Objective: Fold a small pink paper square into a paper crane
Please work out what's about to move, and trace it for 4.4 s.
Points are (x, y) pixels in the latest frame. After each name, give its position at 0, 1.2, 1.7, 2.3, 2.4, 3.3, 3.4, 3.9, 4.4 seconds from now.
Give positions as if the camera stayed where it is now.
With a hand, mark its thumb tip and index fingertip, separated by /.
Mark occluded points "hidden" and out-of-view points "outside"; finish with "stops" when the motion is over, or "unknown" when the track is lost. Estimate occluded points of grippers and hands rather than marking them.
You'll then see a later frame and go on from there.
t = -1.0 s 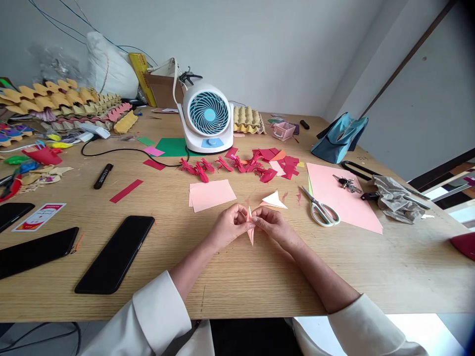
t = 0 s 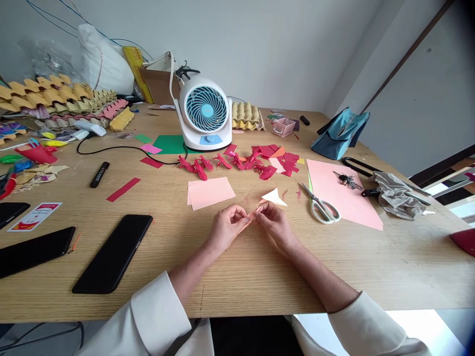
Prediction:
partly folded pink paper crane: (251, 218) (258, 233) (257, 234) stops
left hand: (253, 217)/(245, 220) (256, 240)/(260, 240) (252, 252)/(261, 238) (251, 253)/(260, 237) (250, 252)/(261, 238) (251, 251)/(259, 240) (251, 251)/(259, 240) (250, 251)/(257, 242) (252, 250)/(256, 244)
right hand: (254, 211)/(258, 214) (265, 232)/(264, 236) (262, 233)/(266, 236) (258, 234)/(266, 234) (259, 234)/(266, 235) (264, 234)/(263, 237) (263, 234)/(262, 237) (260, 234)/(260, 238) (259, 235)/(262, 241)

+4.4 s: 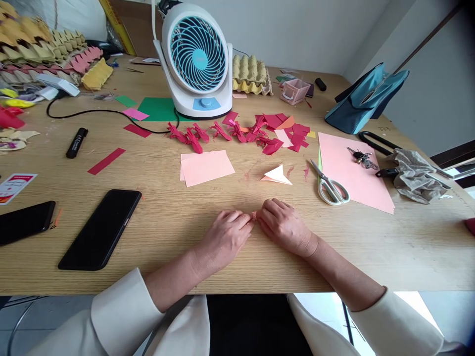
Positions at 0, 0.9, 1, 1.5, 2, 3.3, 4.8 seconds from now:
partly folded pink paper crane: (255, 216) (257, 214) (258, 214) (258, 214) (260, 214) (257, 216) (256, 199)
left hand: (250, 231)/(255, 224) (248, 231)/(253, 228) (248, 231)/(254, 226) (248, 230)/(258, 219) (247, 232)/(261, 218) (259, 252)/(265, 229) (268, 201)/(252, 202)
right hand: (259, 216)/(261, 222) (265, 224)/(257, 223) (266, 225)/(258, 224) (268, 227)/(260, 225) (270, 230)/(266, 229) (281, 224)/(276, 224) (261, 196)/(259, 203)

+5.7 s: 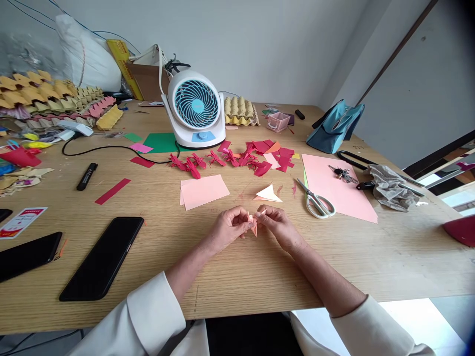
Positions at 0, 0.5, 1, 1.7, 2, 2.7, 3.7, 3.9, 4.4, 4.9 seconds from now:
left hand: (258, 223)/(248, 224) (253, 217)/(245, 221) (249, 217)/(245, 214) (246, 223)/(243, 225) (242, 225)/(245, 227) (243, 230)/(243, 233) (241, 229)/(246, 233) stops
right hand: (254, 214)/(258, 225) (249, 223)/(252, 223) (250, 220)/(254, 223) (249, 225)/(257, 232) (247, 227)/(259, 233) (249, 232)/(247, 233) (260, 237)/(244, 234) stops

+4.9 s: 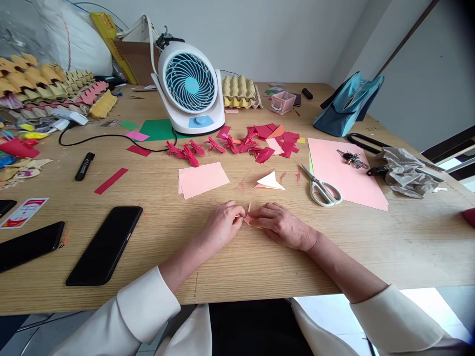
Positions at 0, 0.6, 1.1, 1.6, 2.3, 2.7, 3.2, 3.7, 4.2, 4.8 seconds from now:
partly folded pink paper crane: (249, 218) (248, 218) (249, 218) (249, 218) (249, 219) (248, 218) (248, 218) (247, 218) (248, 217) (251, 202)
left hand: (238, 216)/(243, 221) (240, 216)/(242, 221) (241, 216)/(243, 220) (243, 217)/(245, 221) (243, 222)/(245, 226) (242, 225)/(248, 222) (237, 231)/(248, 222) (234, 232)/(246, 227) (241, 215)/(239, 222) (252, 202)/(248, 206)
right hand: (259, 226)/(243, 223) (259, 226)/(243, 223) (258, 226)/(243, 223) (258, 227)/(244, 224) (259, 226)/(242, 223) (258, 226)/(242, 222) (258, 227)/(242, 221) (258, 227)/(241, 221) (259, 228)/(243, 223) (250, 207)/(253, 211)

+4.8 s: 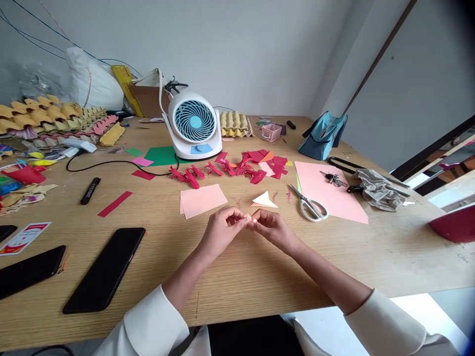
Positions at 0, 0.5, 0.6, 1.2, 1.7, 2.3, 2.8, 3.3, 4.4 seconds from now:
partly folded pink paper crane: (249, 219) (241, 222) (242, 224) (245, 218) (247, 219) (247, 222) (245, 219) (244, 219) (240, 223)
left hand: (250, 219)/(246, 223) (243, 220)/(237, 225) (242, 224)/(236, 229) (241, 217)/(235, 225) (247, 223)/(244, 220) (249, 222)/(244, 226) (247, 220)/(245, 225) (241, 220)/(241, 224) (242, 215)/(240, 222)
right hand: (248, 223)/(251, 227) (241, 225)/(243, 229) (243, 229)/(245, 233) (244, 221)/(250, 229) (248, 219)/(245, 224) (246, 220)/(246, 234) (246, 218)/(245, 236) (243, 221)/(244, 223) (242, 223)/(243, 228)

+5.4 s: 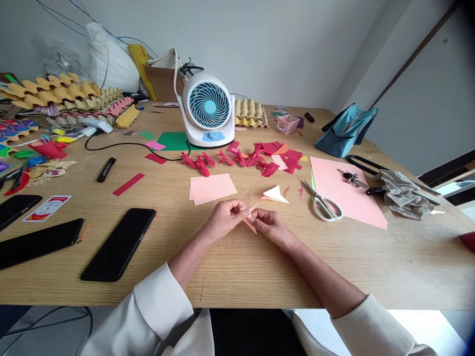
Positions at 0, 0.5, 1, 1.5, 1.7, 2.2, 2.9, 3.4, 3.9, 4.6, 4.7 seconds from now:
left hand: (252, 211)/(246, 217) (254, 213)/(248, 219) (251, 209)/(246, 213) (251, 206)/(244, 213) (252, 206)/(245, 213) (258, 215)/(250, 222) (259, 217)/(250, 221) (257, 214)/(253, 226) (254, 212)/(256, 216) (252, 216)/(259, 218) (253, 216)/(258, 218)
right hand: (247, 218)/(254, 228) (246, 220)/(255, 229) (246, 221)/(254, 228) (247, 218)/(252, 228) (246, 220)/(252, 229) (257, 211)/(254, 206) (255, 215)/(257, 216) (258, 214)/(256, 217) (259, 213)/(259, 215) (259, 213)/(258, 220) (257, 213)/(259, 221)

